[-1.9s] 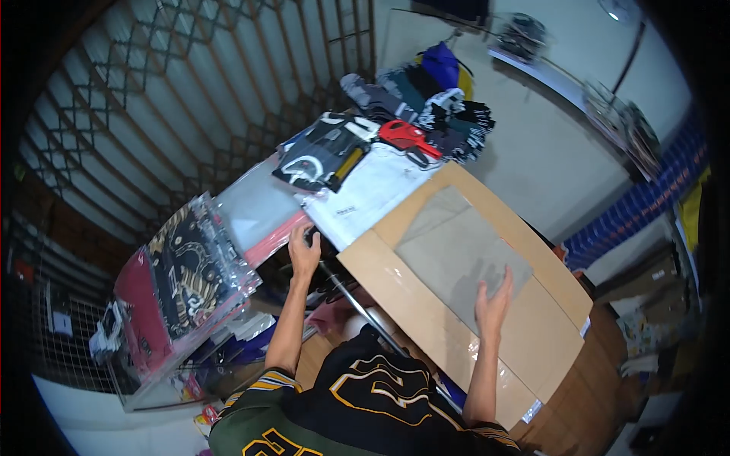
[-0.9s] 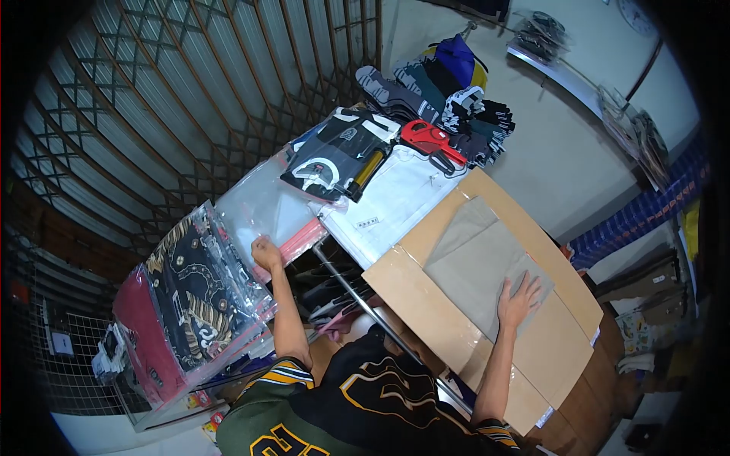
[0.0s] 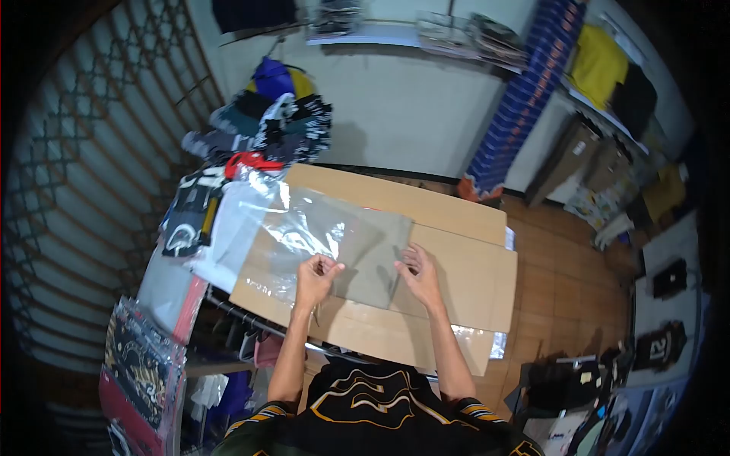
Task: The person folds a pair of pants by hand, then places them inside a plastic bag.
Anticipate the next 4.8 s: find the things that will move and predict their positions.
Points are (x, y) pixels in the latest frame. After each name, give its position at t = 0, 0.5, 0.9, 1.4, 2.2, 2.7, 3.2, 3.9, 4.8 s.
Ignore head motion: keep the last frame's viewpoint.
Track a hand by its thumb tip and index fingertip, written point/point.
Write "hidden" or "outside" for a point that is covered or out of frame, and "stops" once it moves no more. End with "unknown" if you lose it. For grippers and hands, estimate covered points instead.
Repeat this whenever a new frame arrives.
clear plastic bag: (297, 226) (451, 243) (500, 258) (554, 279) (542, 299) (530, 289) (502, 290) (469, 288) (465, 282)
left hand: (341, 265)/(334, 268) (452, 300)/(444, 300) (461, 297)/(461, 293) (503, 261)/(501, 253) (519, 250)/(513, 241) (508, 244)/(504, 240) (468, 236)/(468, 233) (424, 225)/(426, 220) (385, 260)/(396, 234)
right hand: (397, 263)/(410, 244) (475, 285)/(481, 270) (518, 300)/(520, 296) (540, 328)/(541, 327) (510, 330)/(515, 332) (497, 334)/(503, 336) (453, 329)/(456, 331) (398, 316)/(402, 321) (420, 271)/(425, 275)

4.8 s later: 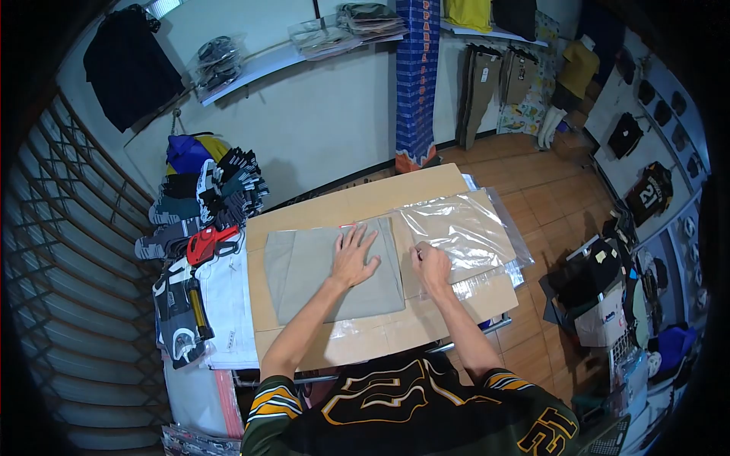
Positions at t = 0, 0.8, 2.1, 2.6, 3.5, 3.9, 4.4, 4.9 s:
folded khaki pants: (333, 271) (355, 258) (359, 253) (363, 254) (408, 248) (410, 251) (439, 240) (470, 236)
clear plastic bag: (459, 236) (462, 235) (470, 238) (470, 241) (463, 238) (466, 241) (462, 242) (480, 236)
left hand: (377, 260)/(374, 232) (402, 248)/(404, 224) (410, 293)/(410, 266) (365, 275)/(352, 249) (397, 292)/(379, 269) (364, 307)/(359, 257) (403, 298)/(399, 252) (433, 285)/(434, 244)
right hand: (412, 251)/(418, 252) (418, 262)/(423, 263) (421, 294)/(427, 285) (422, 295)/(428, 295) (417, 292)/(421, 295) (419, 294)/(425, 297) (439, 286)/(443, 289) (478, 278)/(481, 282)

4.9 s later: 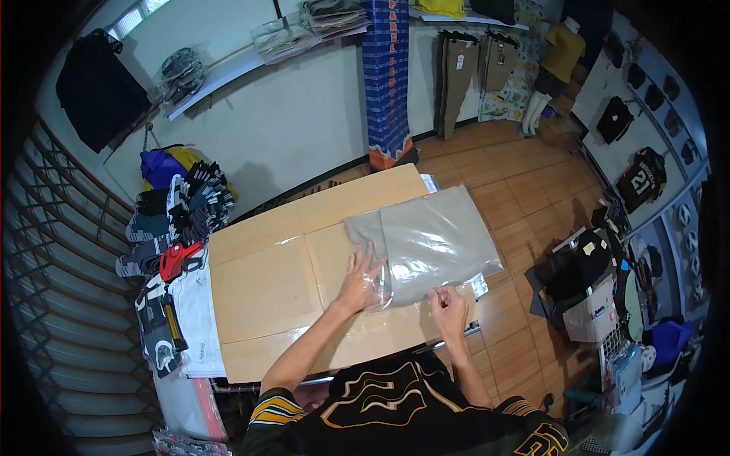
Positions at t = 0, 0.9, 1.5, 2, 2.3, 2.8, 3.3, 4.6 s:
folded khaki pants: (424, 245) (416, 247) (501, 201) (488, 179) (422, 226) (402, 255) stops
clear plastic bag: (435, 245) (419, 247) (506, 201) (496, 185) (424, 233) (403, 259) (411, 256) (403, 266)
left hand: (387, 296)/(386, 255) (358, 290)/(354, 282) (357, 288)/(354, 281) (395, 274)/(372, 255) (383, 303)/(366, 290) (395, 336)/(386, 320) (390, 326)/(383, 305) (368, 333)/(362, 325)
right hand: (432, 292)/(436, 295) (467, 232)/(465, 228) (542, 184)/(543, 182) (549, 174)/(548, 162) (446, 186)/(440, 170) (399, 235)/(392, 217) (428, 335)/(423, 326) (382, 352)/(383, 332)

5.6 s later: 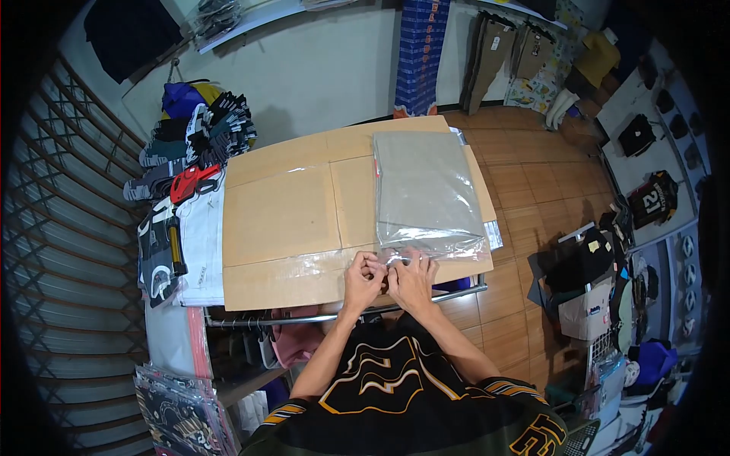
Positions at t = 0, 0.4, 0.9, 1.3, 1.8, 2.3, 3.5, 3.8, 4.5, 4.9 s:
right hand: (394, 271)/(395, 254) (394, 268)/(395, 254) (397, 271)/(407, 252) (394, 272)/(406, 253) (409, 267)/(422, 247) (450, 267)/(459, 261) (487, 250)/(482, 255) (485, 251)/(480, 257) (481, 251)/(477, 256) (477, 251)/(473, 256)

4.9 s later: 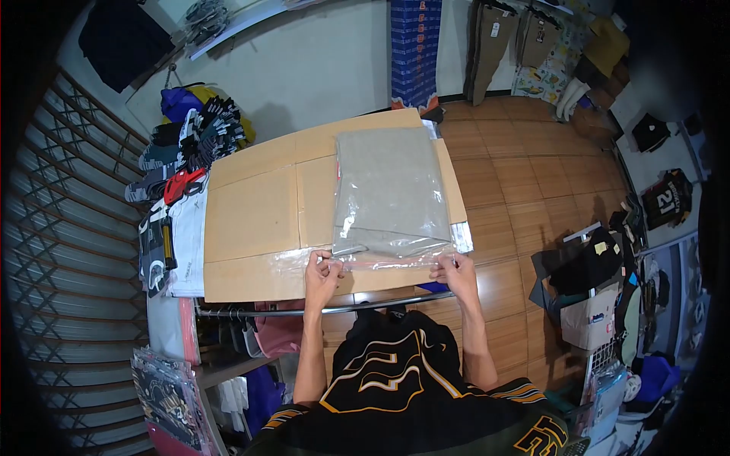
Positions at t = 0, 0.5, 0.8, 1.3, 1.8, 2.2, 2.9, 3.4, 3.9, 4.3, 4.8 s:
left hand: (339, 262)/(329, 257) (341, 261)/(330, 255) (341, 262)/(328, 256) (344, 263)/(332, 253) (351, 262)/(339, 248) (357, 261)/(345, 246) (362, 261)/(350, 245) (367, 262)/(354, 245) (372, 261)/(357, 243) stops
right hand: (441, 256)/(437, 260) (437, 256)/(434, 260) (436, 257)/(432, 261) (431, 257)/(428, 260) (425, 257)/(422, 260) (423, 256)/(419, 260) (416, 257)/(413, 261) (412, 258)/(409, 262) (409, 258)/(405, 262) stops

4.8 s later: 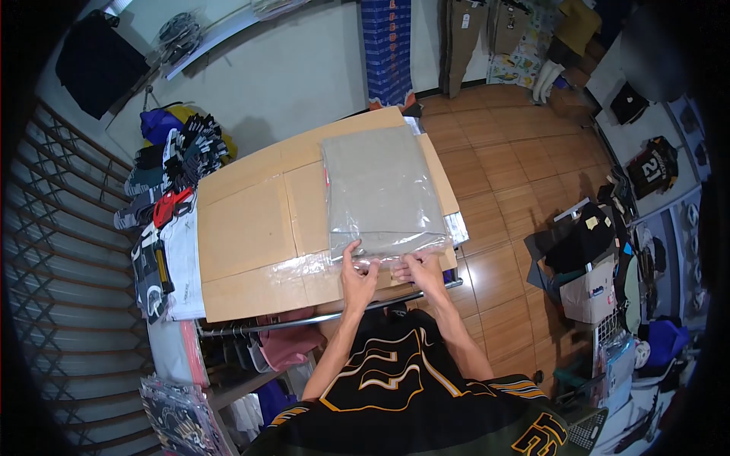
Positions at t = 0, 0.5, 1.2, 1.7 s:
folded khaki pants: (381, 190) (381, 190) (381, 191) (413, 188)
clear plastic bag: (382, 197) (378, 200) (384, 198) (421, 194)
left hand: (375, 261)/(358, 243) (333, 268)/(318, 255) (333, 227)/(321, 217) (402, 210)/(387, 205)
right hand: (402, 255)/(399, 260) (440, 253)/(436, 256) (441, 230)/(449, 229) (514, 256)/(515, 256)

